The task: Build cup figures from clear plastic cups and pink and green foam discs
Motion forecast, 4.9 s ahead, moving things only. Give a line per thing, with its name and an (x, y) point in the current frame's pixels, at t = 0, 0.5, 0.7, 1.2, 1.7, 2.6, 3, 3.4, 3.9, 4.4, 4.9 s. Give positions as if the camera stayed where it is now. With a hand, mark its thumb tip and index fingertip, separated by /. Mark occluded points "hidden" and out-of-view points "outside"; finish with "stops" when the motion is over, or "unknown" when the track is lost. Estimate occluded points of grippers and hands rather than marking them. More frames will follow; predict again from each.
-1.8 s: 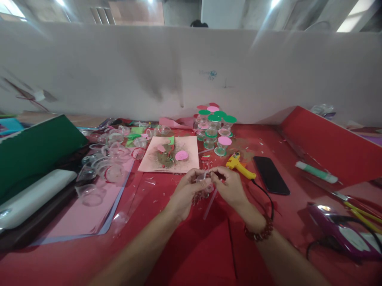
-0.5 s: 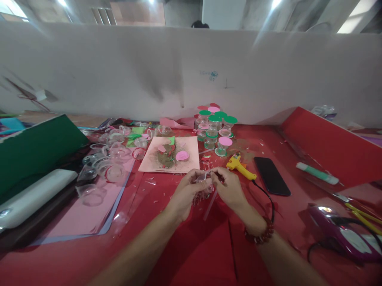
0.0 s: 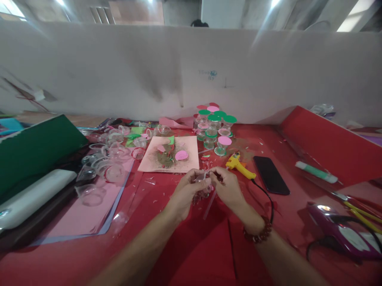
left hand: (213, 180)/(207, 176) (212, 179)/(206, 176) (213, 179)/(207, 175) (202, 172)/(201, 167) (201, 171)/(202, 167) (207, 179)/(206, 171) (209, 180)/(207, 172) (213, 183)/(209, 172) (212, 183)/(208, 172) (211, 181)/(207, 170) (211, 183)/(208, 168)
right hand: (210, 173)/(207, 178) (210, 173)/(206, 176) (210, 171)/(208, 176) (217, 164)/(215, 170) (221, 168)/(218, 171) (212, 171)/(208, 170) (213, 172)/(208, 173) (215, 171)/(211, 172) (214, 170)/(210, 169) (216, 167)/(213, 170) (214, 168)/(209, 168)

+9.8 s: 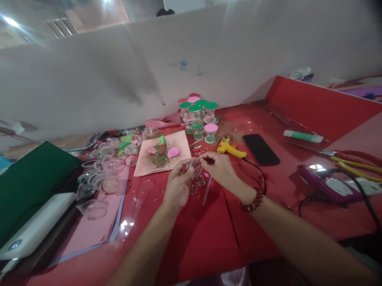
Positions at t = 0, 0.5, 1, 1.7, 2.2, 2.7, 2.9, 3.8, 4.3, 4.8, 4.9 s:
left hand: (196, 168)/(194, 161) (197, 168)/(195, 160) (199, 169)/(195, 160) (200, 169)/(197, 160) (195, 166)/(192, 158) (184, 162)/(185, 156) (188, 164)/(187, 157) (198, 170)/(196, 157) (197, 168)/(197, 157) (202, 172)/(199, 158) (200, 170)/(197, 157)
right hand: (202, 162)/(198, 163) (203, 162)/(198, 164) (202, 162)/(198, 163) (202, 161)/(196, 162) (204, 154)/(203, 157) (203, 157)/(201, 157) (201, 158)/(196, 158) (200, 160)/(194, 162) (202, 162)/(197, 164) (207, 152)/(206, 157) (210, 151)/(209, 158)

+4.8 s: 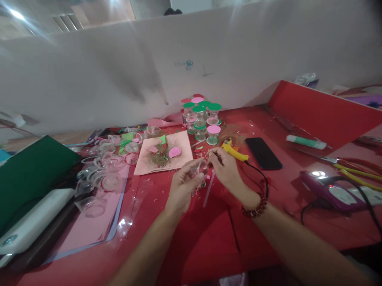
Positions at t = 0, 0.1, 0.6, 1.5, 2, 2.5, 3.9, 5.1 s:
left hand: (205, 174)/(202, 159) (202, 172)/(199, 158) stops
right hand: (210, 154)/(208, 158) (213, 153)/(211, 160) (202, 160)/(198, 161) (204, 164)/(200, 165) (204, 165)/(200, 168) (205, 165)/(200, 168) (202, 162)/(198, 162) (204, 164)/(201, 167)

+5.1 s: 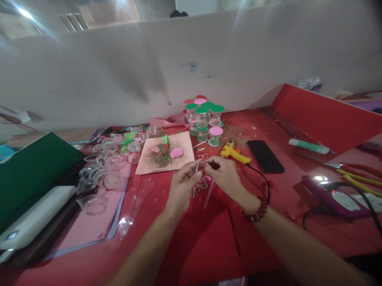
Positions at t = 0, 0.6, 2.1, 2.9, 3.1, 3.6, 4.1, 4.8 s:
left hand: (203, 172)/(202, 162) (205, 174)/(202, 162) (193, 167)/(195, 158) (196, 169)/(194, 158) stops

